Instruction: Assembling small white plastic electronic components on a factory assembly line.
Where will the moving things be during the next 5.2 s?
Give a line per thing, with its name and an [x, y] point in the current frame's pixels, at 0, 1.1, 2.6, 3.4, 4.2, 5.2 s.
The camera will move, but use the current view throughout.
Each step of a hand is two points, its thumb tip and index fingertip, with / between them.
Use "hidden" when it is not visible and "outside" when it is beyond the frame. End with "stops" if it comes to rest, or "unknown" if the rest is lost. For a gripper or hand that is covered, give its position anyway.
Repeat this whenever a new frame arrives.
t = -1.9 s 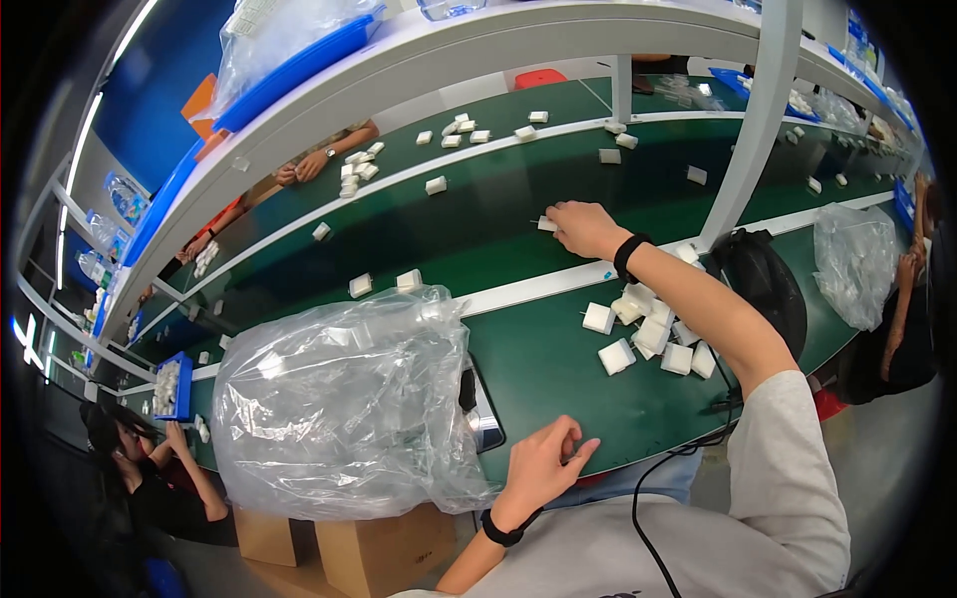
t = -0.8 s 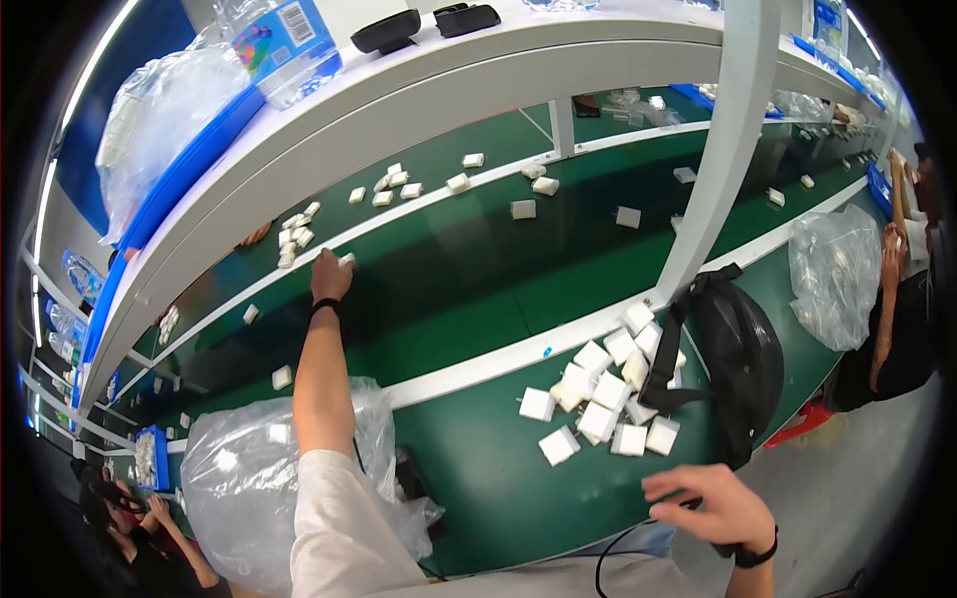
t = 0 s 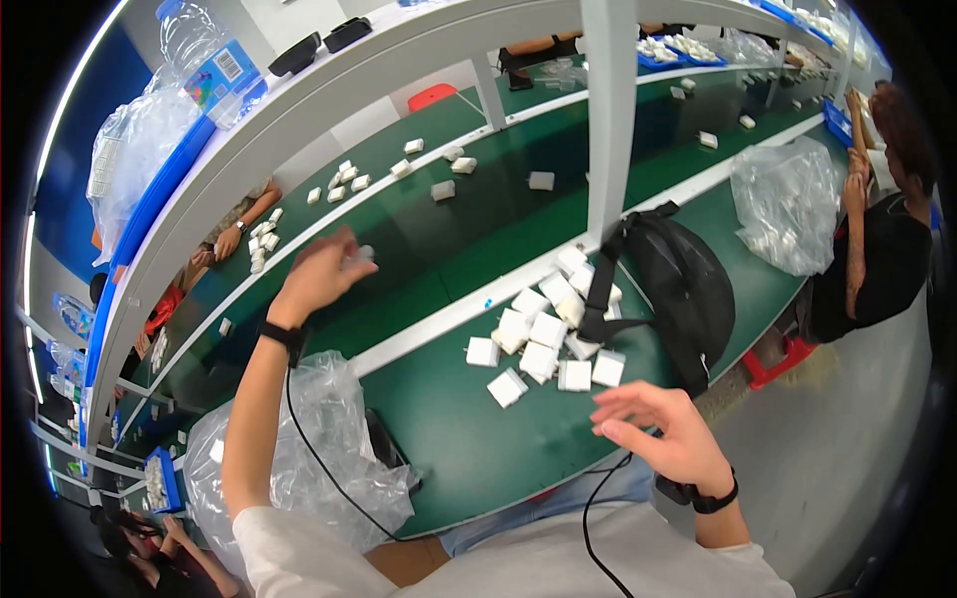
white plug charger: [360, 256] [541, 459] [523, 474] [519, 481] [501, 483] [504, 489]
clear plastic sleeve: hidden [485, 474] [499, 479] [497, 486] stops
left hand: [371, 269]/[350, 255] [503, 474]/[480, 454] [512, 491]/[501, 454] [517, 492]/[502, 458] [516, 490]/[503, 457] [514, 496]/[499, 472]
right hand: [606, 432]/[599, 402] [538, 470]/[533, 446] [517, 482]/[522, 474] [520, 477]/[516, 468] [514, 485]/[518, 479] [521, 485]/[516, 475]

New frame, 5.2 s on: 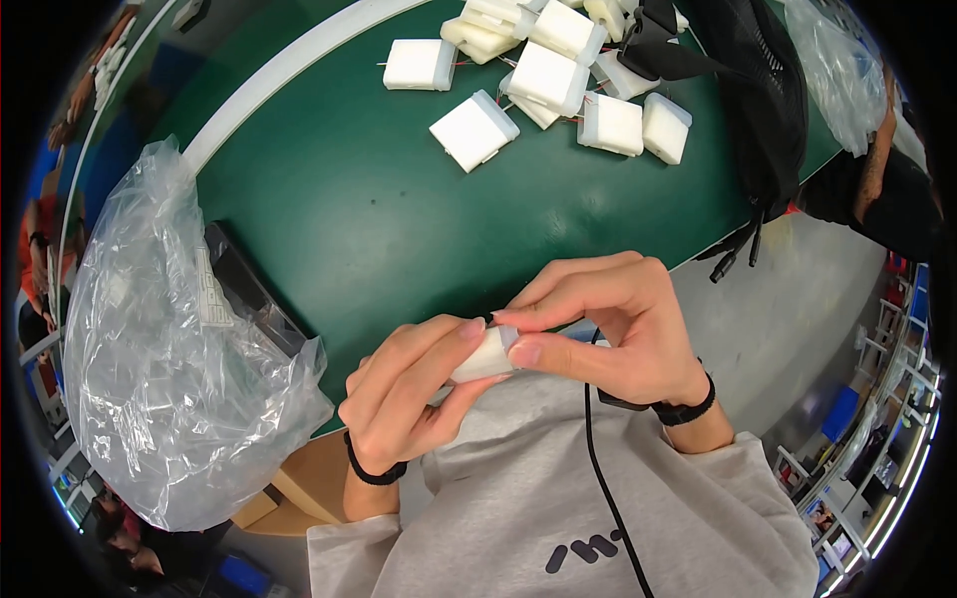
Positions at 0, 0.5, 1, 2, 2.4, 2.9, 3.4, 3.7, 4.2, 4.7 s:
white plug charger: [484, 353] [490, 366] [533, 432] [524, 512] [496, 482] [475, 474] [468, 461] [470, 434] [454, 446] [428, 456]
clear plastic sleeve: [478, 356] [485, 369] [527, 436] [521, 513] [493, 484] [472, 475] [465, 461] [468, 434] [454, 446] [428, 456]
left hand: [494, 356]/[473, 321] [496, 350]/[463, 283] [494, 353]/[430, 261] [502, 353]/[469, 299] [490, 345]/[453, 290] [495, 356]/[454, 294] [484, 364]/[438, 310] [494, 359]/[414, 307] [507, 361]/[440, 307] [507, 354]/[449, 301]
right hand: [523, 349]/[511, 327] [508, 322]/[497, 307] [500, 343]/[477, 297] [514, 322]/[510, 318] [512, 321]/[498, 300] [507, 356]/[482, 302] [485, 374]/[471, 319] [488, 338]/[466, 301] [495, 339]/[489, 319] [486, 312]/[486, 306]

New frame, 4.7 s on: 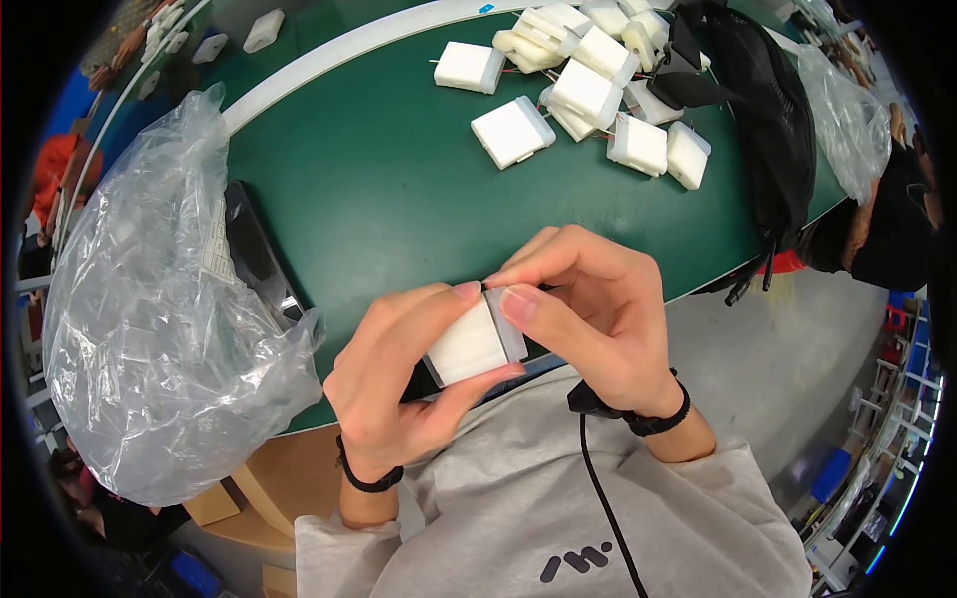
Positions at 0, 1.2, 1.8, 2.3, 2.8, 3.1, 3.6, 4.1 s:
white plug charger: [474, 338] [474, 337] [347, 570] hidden hidden hidden hidden hidden
white plug charger: [470, 67] [470, 67] [470, 67] [470, 67] [470, 67] [463, 63] [438, 19] [620, 258]
clear plastic sleeve: [474, 338] [474, 337] [347, 570] hidden hidden hidden hidden hidden
left hand: [517, 360]/[469, 285] [471, 315]/[421, 258] [460, 329]/[403, 276] [449, 335]/[433, 340] [237, 431]/[235, 422] [176, 398]/[174, 381] [202, 398]/[172, 362] [171, 420]/[145, 397]
right hand: [506, 300]/[506, 297] [486, 314]/[484, 255] [467, 318]/[467, 291] outside [480, 72]/[477, 36] [471, 90]/[476, 58] outside/[408, 19] [604, 288]/[539, 250]

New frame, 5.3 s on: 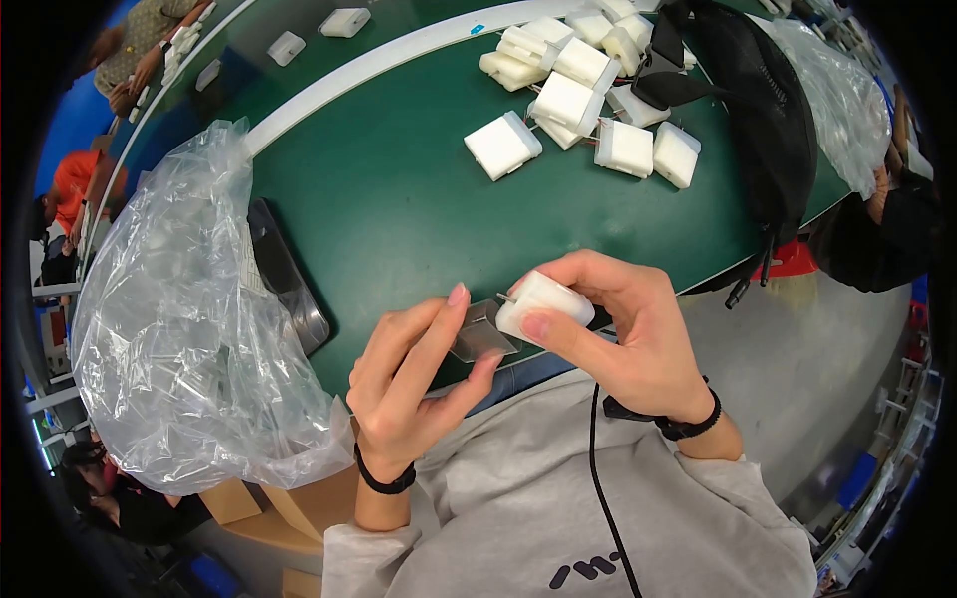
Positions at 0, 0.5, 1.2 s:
white plug charger: [544, 309] [535, 333] [529, 348]
clear plastic sleeve: [481, 332] [481, 343] [486, 351]
left hand: [482, 351]/[461, 295] [483, 357]/[470, 306] [502, 377]/[478, 312]
right hand: [530, 322]/[526, 298] [522, 339]/[518, 314] [530, 338]/[519, 292]

